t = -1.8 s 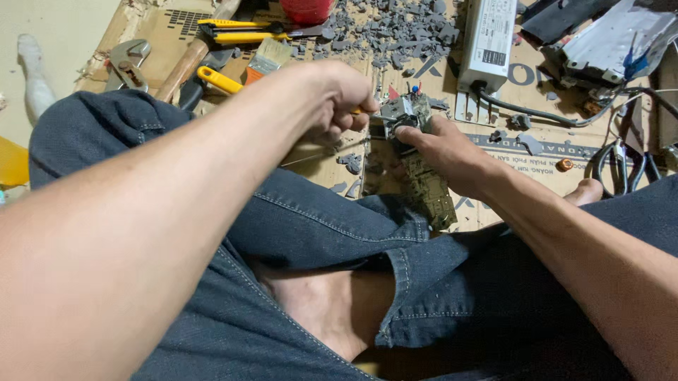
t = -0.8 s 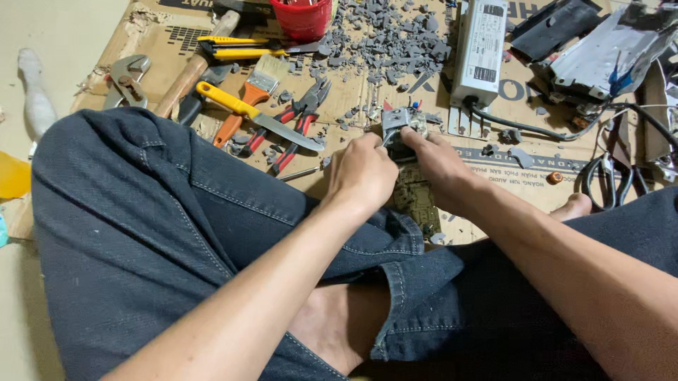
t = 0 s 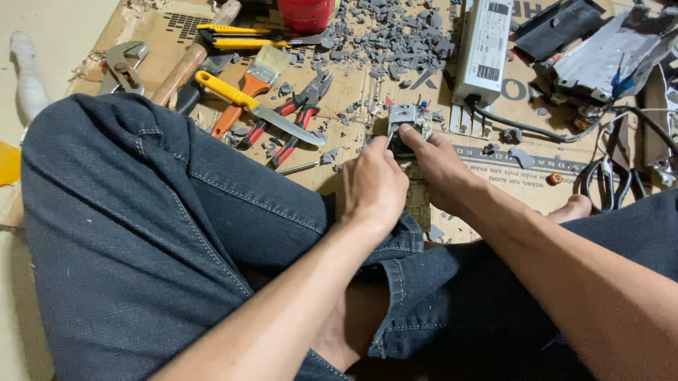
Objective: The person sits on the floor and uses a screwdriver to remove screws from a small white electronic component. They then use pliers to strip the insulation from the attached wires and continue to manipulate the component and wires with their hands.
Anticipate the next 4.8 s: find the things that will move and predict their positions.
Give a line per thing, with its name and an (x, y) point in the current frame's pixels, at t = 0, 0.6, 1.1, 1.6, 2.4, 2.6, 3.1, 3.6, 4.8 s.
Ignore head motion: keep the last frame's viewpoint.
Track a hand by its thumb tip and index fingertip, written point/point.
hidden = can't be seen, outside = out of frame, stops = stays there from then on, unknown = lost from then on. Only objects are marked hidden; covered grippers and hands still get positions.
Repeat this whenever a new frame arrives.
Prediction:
small screwdriver with amber handle: (388, 144) (381, 142) (374, 140) (352, 134) (355, 166) (351, 165) (359, 157) (370, 159) hidden
long circuit board: (413, 169) (424, 170) (452, 164) (449, 141) (438, 160) (431, 146) (438, 146) (434, 143) (438, 151)
grey metal heat sink bracket: (402, 117) (420, 112) (420, 122) (420, 149) (413, 178) (404, 163) (407, 157) (404, 154) (385, 159)
left hand: (379, 153)/(386, 142) (402, 120)/(399, 126) (371, 148)/(380, 151) (356, 142)/(363, 124) (345, 170)/(363, 166) (341, 169)/(361, 164) (346, 169)/(359, 166) (362, 169)/(373, 169) (375, 127)/(361, 138)
right hand: (402, 124)/(411, 144) (404, 117)/(418, 142) (425, 136)/(446, 136) (440, 163)/(447, 146) (421, 192)/(435, 158) (415, 169)/(425, 124) (418, 167)/(421, 133) (412, 167)/(418, 130) (396, 173)/(408, 142)

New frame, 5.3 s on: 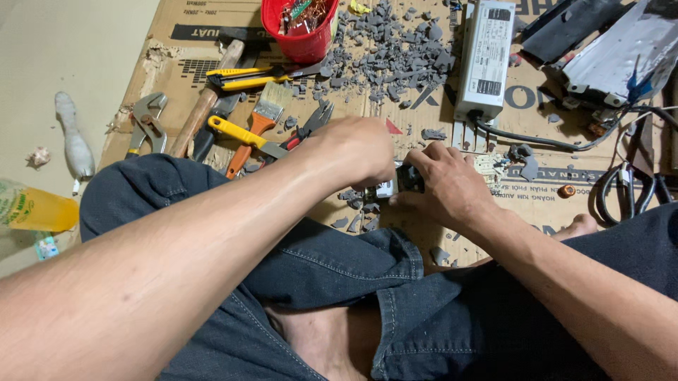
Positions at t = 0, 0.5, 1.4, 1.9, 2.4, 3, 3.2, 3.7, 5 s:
small screwdriver with amber handle: hidden hidden (347, 185) (348, 179) (357, 175) (360, 182) (367, 181) (363, 193) (353, 177)
long circuit board: (436, 175) (431, 173) (435, 166) (431, 167) (424, 168) (430, 192) (435, 199) (423, 222) (427, 219)
grey metal heat sink bracket: (385, 189) (384, 178) (404, 169) (402, 171) (399, 169) (400, 178) (407, 180) (389, 201) (381, 191)
left hand: (372, 169)/(368, 172) (365, 213)/(366, 201) (343, 195)/(356, 181) (341, 187)/(355, 174) (353, 183)/(358, 185) (352, 180)/(352, 199) (357, 174)/(363, 190) (359, 187)/(352, 192) (352, 178)/(325, 171)
right hand: (398, 202)/(408, 168) (399, 195)/(413, 166) (415, 190)/(419, 153) (410, 190)/(421, 145) (403, 189)/(408, 139) (397, 207)/(418, 169) (405, 207)/(419, 157) (388, 227)/(418, 213) (377, 217)/(396, 170)

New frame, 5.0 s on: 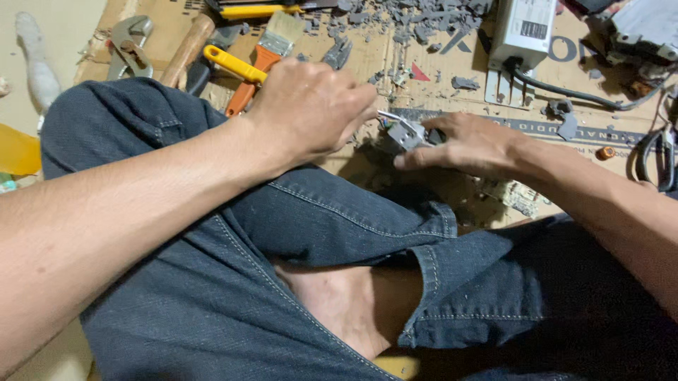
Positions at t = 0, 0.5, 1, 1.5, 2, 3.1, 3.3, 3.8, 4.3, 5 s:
small screwdriver with amber handle: (379, 112) (359, 117) (376, 116) (361, 93) (352, 67) (358, 86) stops
long circuit board: (461, 164) (466, 151) (454, 156) (452, 142) (497, 102) (573, 134) stops
grey metal heat sink bracket: (404, 137) (405, 126) (402, 135) (398, 149) (457, 100) (463, 126) (475, 123) (482, 108) (475, 104) (473, 104)
knife with yellow handle: (254, 75) (254, 75) (254, 75) (254, 75) (254, 75) (280, 94) (312, 92) (465, 85) (453, 130) (442, 150)
left hand: (377, 115)/(344, 105) (355, 137)/(349, 143) (359, 112)/(344, 129) (356, 87)/(343, 125) (348, 66)/(348, 111) (266, 108)/(277, 94) (266, 104)/(281, 86) (467, 77)/(471, 110) (485, 117)/(476, 77) (487, 121)/(467, 76)
right hand: (403, 161)/(418, 118) (408, 153)/(431, 127) (415, 163)/(430, 137) (430, 175)/(424, 133) (459, 132)/(510, 79) (462, 102)/(453, 113) (470, 83)/(468, 105) (492, 112)/(463, 77) (474, 107)/(484, 96) (475, 107)/(488, 94)

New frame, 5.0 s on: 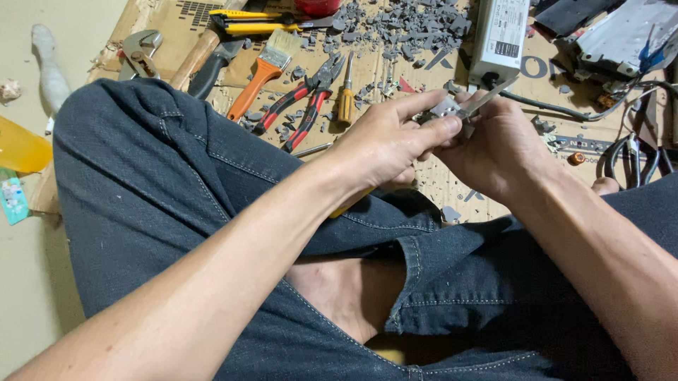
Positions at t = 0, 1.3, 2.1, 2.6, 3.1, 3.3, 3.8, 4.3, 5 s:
grey metal heat sink bracket: (451, 110) (427, 111) (427, 121) (426, 121) (444, 105) (445, 108) (452, 114) (448, 107) (454, 116)
knife with yellow handle: (418, 143) (383, 150) (380, 157) (375, 149) (383, 150) (386, 138) (406, 126) (397, 114) (405, 124)
left hand: (459, 119)/(444, 85) (419, 111)/(420, 92) (408, 118)/(408, 101) (391, 110)/(390, 97) (411, 110)/(412, 90) (401, 102)/(405, 125) (418, 116)/(405, 141) (406, 111)/(399, 131) (417, 118)/(407, 149)
right hand: (453, 113)/(464, 102) (434, 103)/(440, 91) (423, 110)/(438, 100) (428, 110)/(451, 104) (443, 115)/(455, 110) (453, 99)/(451, 109) (449, 112)/(450, 108) (445, 112)/(455, 109) (445, 118)/(461, 116)

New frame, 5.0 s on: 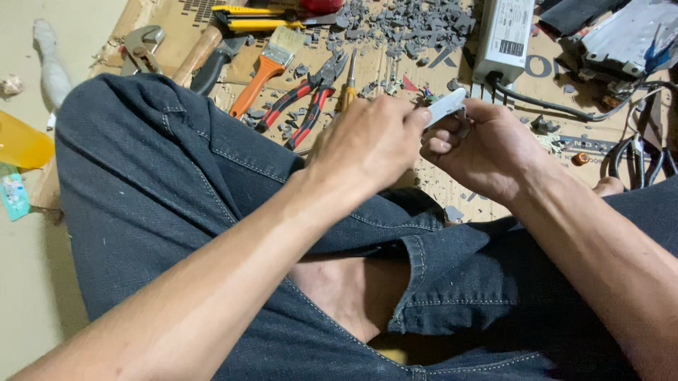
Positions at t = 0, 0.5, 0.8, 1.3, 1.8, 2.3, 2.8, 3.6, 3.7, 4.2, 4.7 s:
grey metal heat sink bracket: (457, 115) (452, 108) (446, 111) (448, 108) (452, 115) (453, 114) (448, 109) (451, 105) (452, 103) (457, 109) (434, 116)
knife with yellow handle: (408, 123) (381, 132) (368, 130) (370, 130) (373, 117) (357, 129) (353, 134) (350, 130) (350, 128) (391, 123) (351, 138)
left hand: (419, 117)/(409, 148) (418, 106)/(413, 129) (410, 107)/(403, 122) (419, 102)/(412, 129) (393, 116)/(387, 118) (393, 112)/(392, 121) (410, 113)/(401, 111) (405, 113)/(390, 120) (391, 104)/(387, 119) (416, 118)/(405, 143) (389, 133)/(385, 120)
right hand: (448, 117)/(463, 115) (448, 111)/(445, 107) (442, 116)/(445, 112) (441, 113)/(445, 110) (464, 88)/(428, 110) (454, 103)/(443, 119) (457, 84)/(412, 104) (464, 79)/(446, 112) (466, 85)/(449, 111) (465, 90)/(442, 111) (433, 121)/(434, 117)

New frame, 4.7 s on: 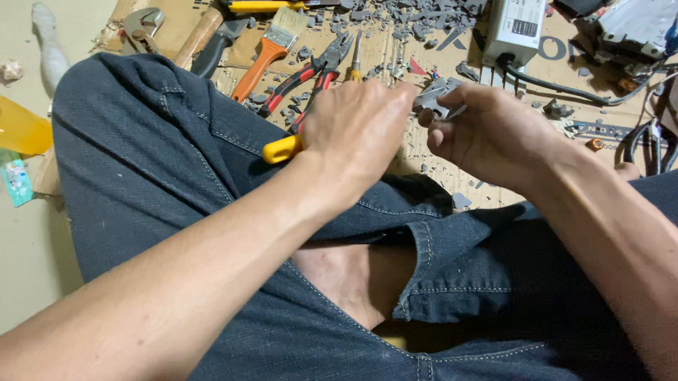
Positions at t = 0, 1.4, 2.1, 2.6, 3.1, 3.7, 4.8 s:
grey metal heat sink bracket: (441, 98) (435, 91) (446, 94) (454, 92) (450, 92) (451, 93) (444, 98)
knife with yellow handle: (355, 122) (346, 110) (345, 124) (357, 133) (355, 136) (360, 138) (356, 128)
left hand: (393, 117)/(390, 103) (399, 101)/(387, 98) (374, 103)/(380, 112) (389, 120)/(382, 135) (393, 123)/(396, 125) (397, 122)/(399, 134) (395, 112)/(397, 124)
right hand: (439, 103)/(442, 99) (448, 98)/(450, 98) (468, 97)/(466, 98) (471, 96)/(474, 100) (469, 96)/(468, 103) (463, 105)/(475, 103) (454, 103)/(457, 106)

